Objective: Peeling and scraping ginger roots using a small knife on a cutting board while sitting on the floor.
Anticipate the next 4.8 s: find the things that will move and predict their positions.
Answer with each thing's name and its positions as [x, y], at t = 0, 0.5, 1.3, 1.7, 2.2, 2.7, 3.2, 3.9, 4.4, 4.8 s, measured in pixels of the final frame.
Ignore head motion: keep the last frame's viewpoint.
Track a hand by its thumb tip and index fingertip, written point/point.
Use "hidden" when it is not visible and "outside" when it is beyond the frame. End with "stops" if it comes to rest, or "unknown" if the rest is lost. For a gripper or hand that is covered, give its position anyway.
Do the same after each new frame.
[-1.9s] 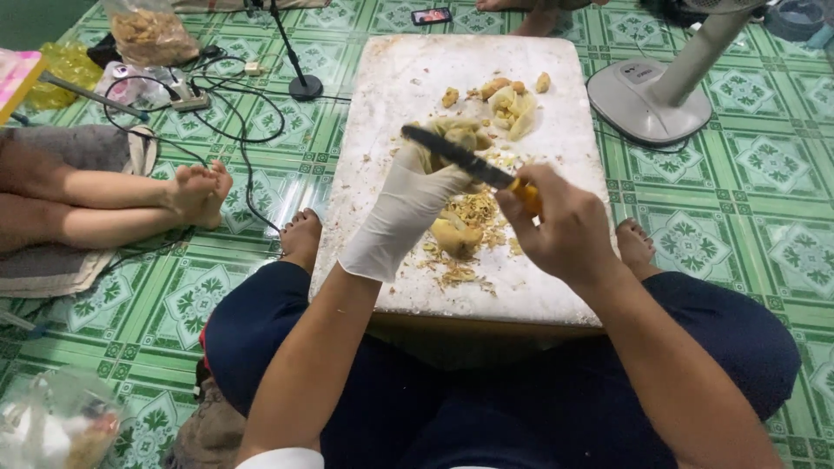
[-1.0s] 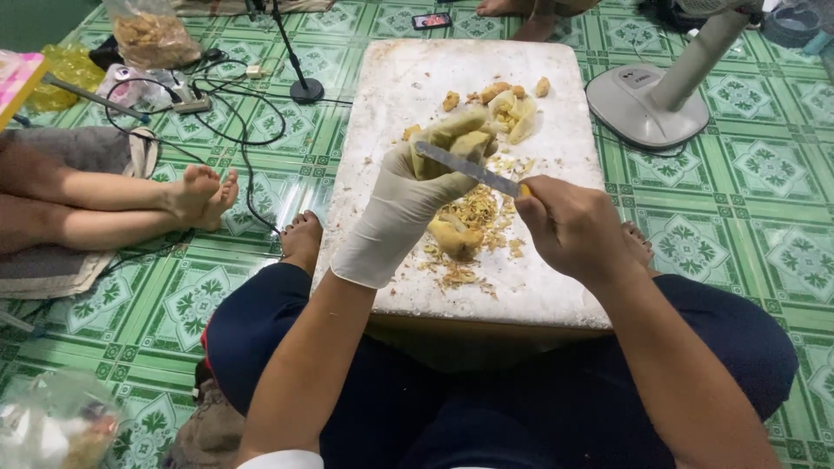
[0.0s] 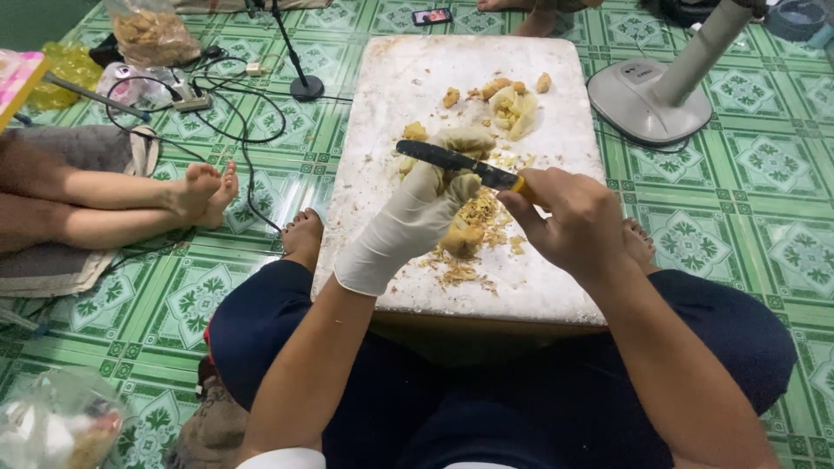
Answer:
small knife with yellow handle: [485, 172] [481, 182] [482, 176] [494, 172] [517, 142] [497, 184] [498, 177] [494, 183] stops
partly peeled ginger piece: [453, 172] [451, 153] [450, 164] [438, 164] [440, 155] [473, 167] [477, 156] [460, 162] [458, 168] [457, 174]
left hand: [484, 188]/[478, 138] [487, 194]/[467, 119] [485, 186]/[478, 156] [484, 163]/[469, 147] [465, 163]/[453, 131] [493, 199]/[495, 177] [485, 174]/[483, 139] [494, 195]/[490, 161] [493, 193]/[491, 163] [491, 194]/[491, 171]
right hand: [499, 194]/[520, 191] [498, 196]/[506, 206] [495, 198]/[518, 213] [512, 189]/[537, 186] [523, 167]/[552, 166] [516, 201]/[527, 194] [520, 196]/[526, 190] [513, 200]/[528, 192] [513, 201]/[531, 192] [513, 205]/[535, 197]

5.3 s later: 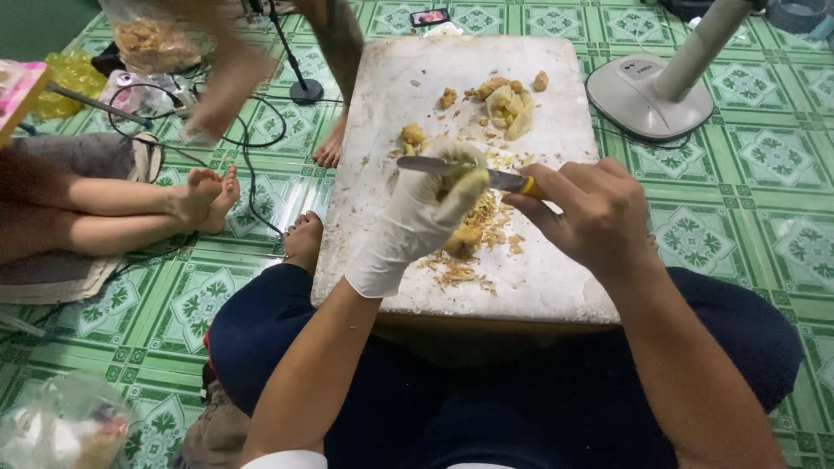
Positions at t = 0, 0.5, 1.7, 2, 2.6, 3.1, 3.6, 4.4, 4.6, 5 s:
small knife with yellow handle: [493, 179] [511, 148] [486, 186] [486, 183] [490, 183] [490, 181] [506, 155] [515, 154] [517, 150] [524, 133]
partly peeled ginger piece: [453, 175] [427, 156] [446, 150] [447, 152] [450, 165] [451, 169] [400, 142] [425, 143] [423, 143] [429, 141]
left hand: [467, 178]/[480, 167] [452, 160]/[442, 155] [490, 172]/[465, 142] [496, 202]/[464, 135] [484, 193]/[475, 151] [498, 196]/[487, 174] [445, 130]/[425, 123] [466, 171]/[440, 131] [456, 163]/[440, 129] [458, 149]/[445, 124]
right hand: [512, 195]/[530, 175] [524, 170]/[548, 160] [505, 197]/[520, 196] [505, 194]/[522, 191] [509, 198]/[527, 186] [508, 197]/[527, 186] [528, 172]/[549, 165] [549, 154]/[558, 143] [548, 152]/[560, 141] [532, 159]/[552, 152]

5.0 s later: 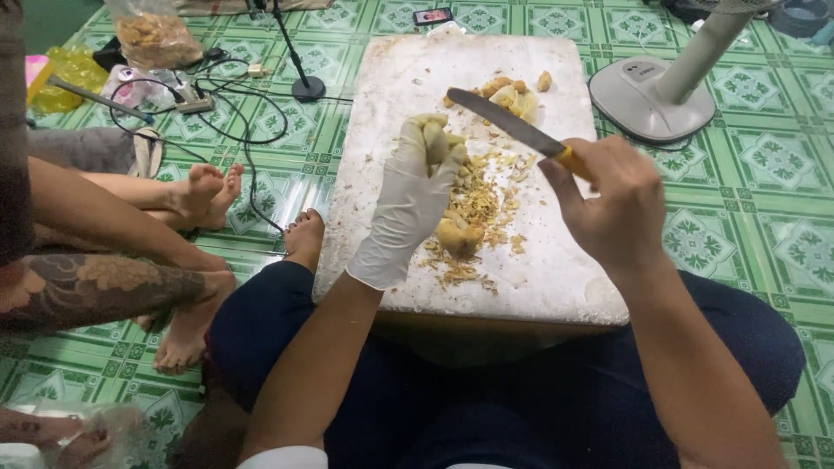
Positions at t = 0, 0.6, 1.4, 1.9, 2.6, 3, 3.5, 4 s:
small knife with yellow handle: [529, 134] [489, 184] [492, 187] [494, 184] [492, 197] [491, 200] [489, 197] [491, 193]
partly peeled ginger piece: [435, 141] [455, 149] [461, 158] [466, 162] [478, 177] stops
left hand: [464, 149]/[451, 124] [499, 195]/[474, 132] [484, 206]/[470, 149] [489, 207]/[477, 171] [494, 213]/[490, 178] [503, 215]/[487, 163] [499, 215]/[490, 175] [502, 213]/[482, 177]
right hand: [537, 160]/[557, 154] [507, 202]/[525, 192] [515, 201]/[529, 183] [519, 200]/[533, 183] [514, 208]/[529, 193] stops

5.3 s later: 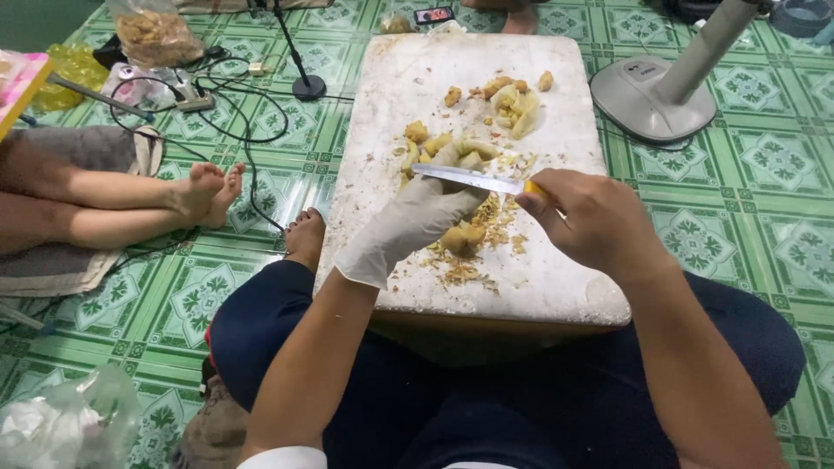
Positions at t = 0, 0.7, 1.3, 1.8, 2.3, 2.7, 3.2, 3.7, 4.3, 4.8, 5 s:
small knife with yellow handle: [495, 182] [499, 176] [498, 177] [504, 171] [505, 171] [526, 175] [527, 165] [509, 158] [521, 156] [495, 183] [493, 183]
partly peeled ginger piece: [467, 165] [469, 154] [460, 161] [444, 163] [414, 140] [440, 169] [449, 160] [458, 173] [465, 169] [467, 159] [466, 159]
left hand: [485, 190]/[485, 168] [489, 187]/[478, 148] [488, 187]/[483, 155] [489, 170]/[466, 149] [431, 140]/[418, 127] [448, 188]/[448, 181] [458, 181]/[454, 169] [480, 184]/[477, 135] [481, 192]/[479, 145] [492, 185]/[484, 136] [483, 192]/[478, 143]
right hand: [517, 192]/[533, 198] [517, 190]/[536, 193] [516, 197]/[532, 191] [515, 191]/[539, 185] [522, 189]/[545, 182] [541, 191]/[561, 187] [542, 180]/[562, 181] [540, 164]/[537, 188] [544, 159]/[551, 184] [513, 193]/[537, 192] [512, 194]/[536, 193]

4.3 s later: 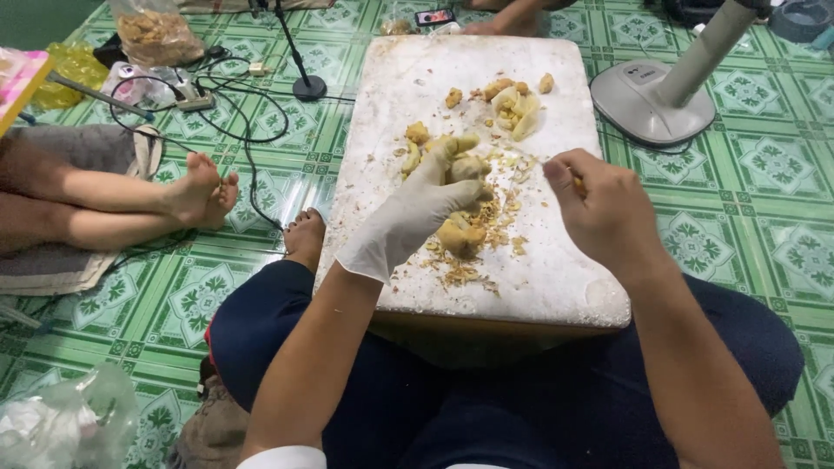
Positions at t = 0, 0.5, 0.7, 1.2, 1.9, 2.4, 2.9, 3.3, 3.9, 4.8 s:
small knife with yellow handle: [521, 156] [496, 183] [494, 183] [494, 193] [497, 190] [497, 188] [499, 181] [507, 173] [518, 169] [504, 179]
partly peeled ginger piece: [465, 169] [467, 160] [467, 160] [467, 163] [470, 161] [468, 164] [458, 167] [438, 162] [411, 138] [445, 144]
left hand: [481, 192]/[480, 145] [492, 185]/[484, 136] [484, 193]/[479, 143] [493, 198]/[492, 158] [483, 205]/[477, 158] [490, 197]/[486, 160] [496, 188]/[486, 160] [487, 164]/[453, 148] [439, 143]/[430, 128] [477, 171]/[464, 137]
right hand: [545, 159]/[551, 185] [514, 194]/[537, 192] [513, 194]/[536, 194] [516, 203]/[535, 207] [509, 205]/[537, 203] [512, 201]/[538, 200] [516, 197]/[544, 202] [519, 189]/[548, 189] [530, 190]/[559, 182] [520, 193]/[545, 199]

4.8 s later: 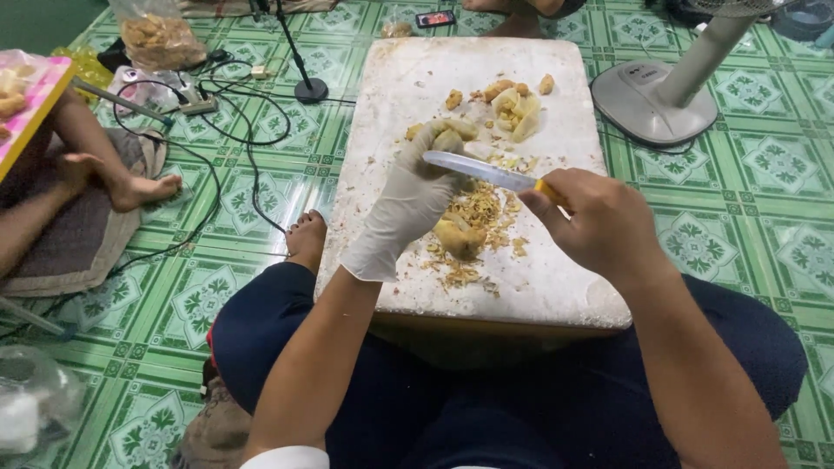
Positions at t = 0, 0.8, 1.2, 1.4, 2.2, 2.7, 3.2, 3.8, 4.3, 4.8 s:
partly peeled ginger piece: [446, 145] [451, 149] [452, 154] [450, 154] [403, 133] [447, 152] [447, 157] [453, 157] [452, 167] [453, 170]
left hand: [478, 171]/[465, 137] [473, 177]/[468, 132] [474, 172]/[470, 143] [474, 172]/[470, 147] [427, 129]/[421, 120] [459, 146]/[441, 105] [486, 167]/[471, 117] [480, 175]/[481, 149] [484, 185]/[482, 160] [484, 182]/[485, 162]
right hand: [521, 193]/[546, 199] [520, 192]/[546, 196] [521, 192]/[546, 195] [522, 190]/[547, 194] [526, 187]/[551, 183] [525, 193]/[549, 184] [534, 182]/[551, 195] [524, 192]/[552, 205] stops

